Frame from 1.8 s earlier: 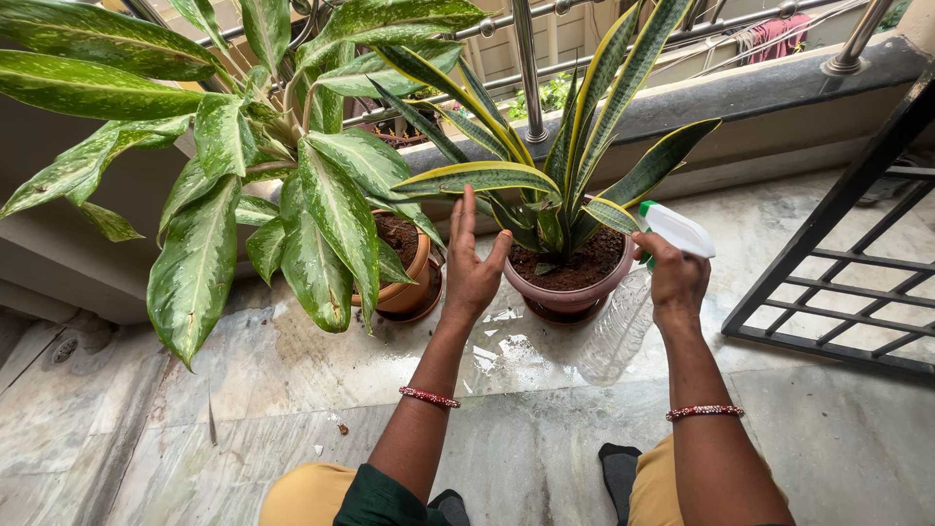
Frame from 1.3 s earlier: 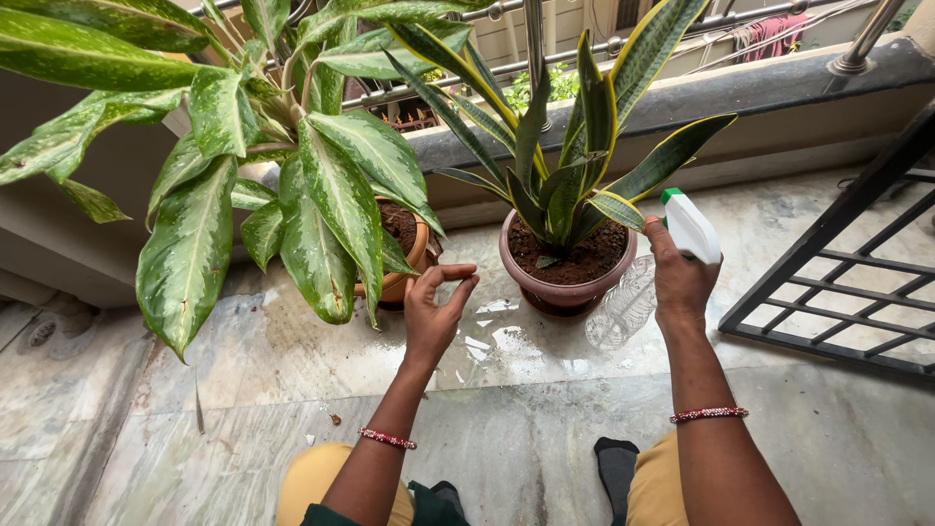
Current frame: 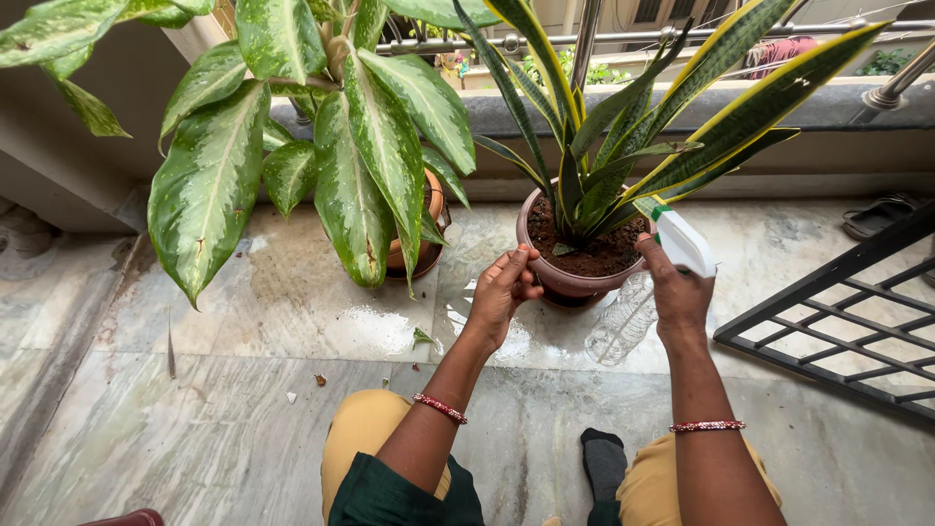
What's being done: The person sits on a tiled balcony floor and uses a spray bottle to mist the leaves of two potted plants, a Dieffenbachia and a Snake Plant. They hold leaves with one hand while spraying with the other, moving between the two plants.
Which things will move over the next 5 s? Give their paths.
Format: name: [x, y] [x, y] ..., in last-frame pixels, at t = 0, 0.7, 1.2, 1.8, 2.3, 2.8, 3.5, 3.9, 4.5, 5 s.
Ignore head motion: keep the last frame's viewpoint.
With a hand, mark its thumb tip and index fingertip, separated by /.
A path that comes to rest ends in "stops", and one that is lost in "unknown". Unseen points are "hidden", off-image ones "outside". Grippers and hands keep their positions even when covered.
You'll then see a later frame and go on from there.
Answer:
clear spray bottle with white and green nozzle: [649, 289] [663, 291] [641, 296] [633, 292] [626, 298] [626, 293] [676, 295] [660, 300] [683, 293] [669, 291]
left hand: [521, 251]/[537, 259] [686, 202]/[679, 175] [601, 285]/[607, 256] [611, 289]/[608, 266] [604, 297]/[611, 285] [585, 266]/[579, 251] [578, 291]/[577, 278] [572, 285]/[569, 268] [547, 315]/[539, 300] [524, 353]/[519, 336]
right hand: [640, 241]/[652, 228] [665, 236]/[676, 218] [631, 255]/[631, 241] [627, 247]/[630, 234] [626, 254]/[637, 233] [627, 249]/[638, 234] [650, 264]/[654, 264] [628, 292]/[636, 274] [648, 278]/[677, 271] [635, 280]/[669, 277]

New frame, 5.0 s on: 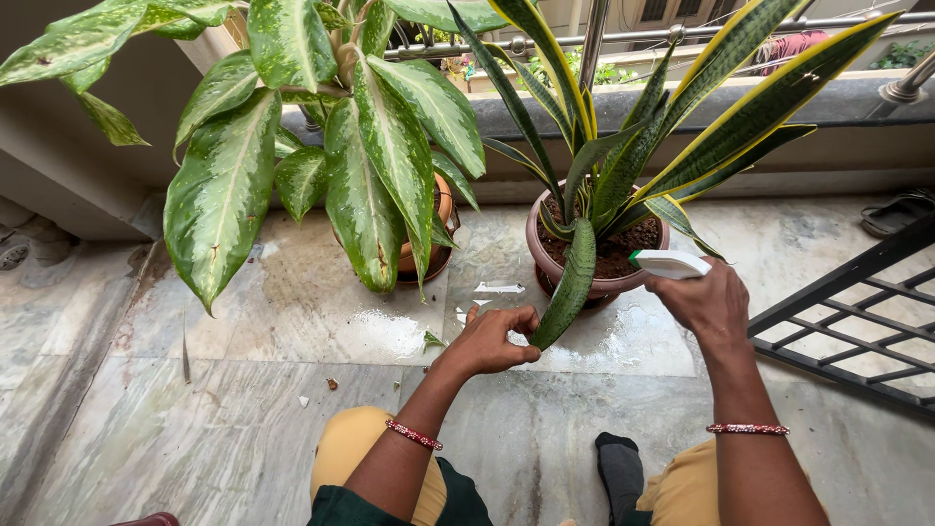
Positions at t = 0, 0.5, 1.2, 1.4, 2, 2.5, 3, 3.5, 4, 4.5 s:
clear spray bottle with white and green nozzle: [682, 292] [689, 279] [687, 283] [690, 282] [675, 289] [667, 298] [628, 304] [634, 309] [652, 315] [688, 300]
left hand: [535, 357]/[529, 339] [523, 370]/[521, 357] [550, 302]/[550, 297] [549, 271]/[559, 237] [671, 132]/[638, 77] [504, 292]/[514, 266] [493, 308]/[525, 285] [504, 315]/[536, 295] stops
right hand: [648, 282]/[683, 278] [655, 264]/[679, 254] [678, 230]/[687, 233] [688, 228]/[691, 225] [666, 239]/[675, 221] [630, 256]/[639, 239] [584, 274]/[594, 254] [600, 270]/[610, 264] [639, 245]/[646, 243] [696, 229]/[692, 228]

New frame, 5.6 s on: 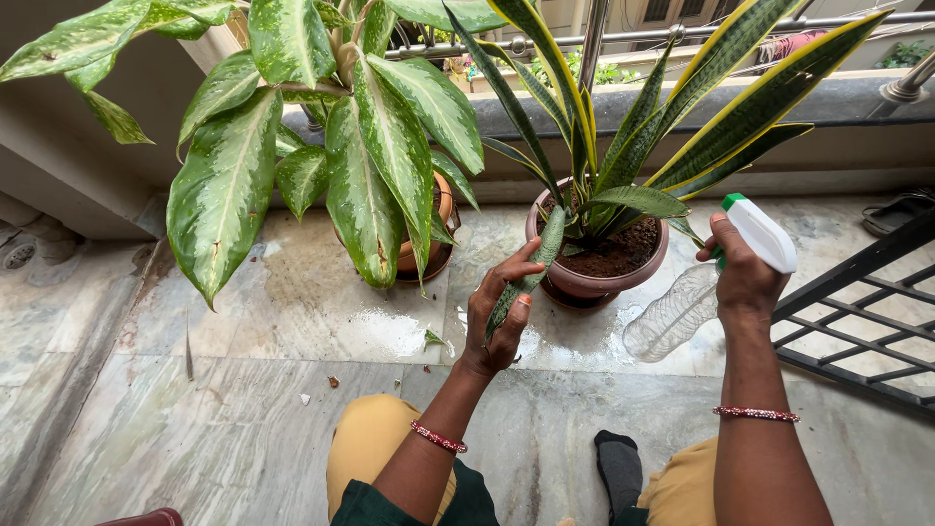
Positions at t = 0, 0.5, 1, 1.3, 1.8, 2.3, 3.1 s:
clear spray bottle with white and green nozzle: [706, 283] [707, 271] [719, 267] [741, 265] [692, 278] [700, 300] [697, 296]
left hand: [527, 299]/[538, 268] [614, 225]/[590, 177] [759, 113]/[715, 66] [774, 111]/[731, 82] [641, 172]/[668, 125] [552, 190]/[566, 148] [555, 176]/[548, 171]
right hand: [719, 217]/[718, 215] [711, 214]/[713, 209] [709, 217]/[712, 216] [734, 212]/[736, 205] [679, 239]/[679, 236] [677, 240]/[678, 243] [676, 231]/[683, 229]

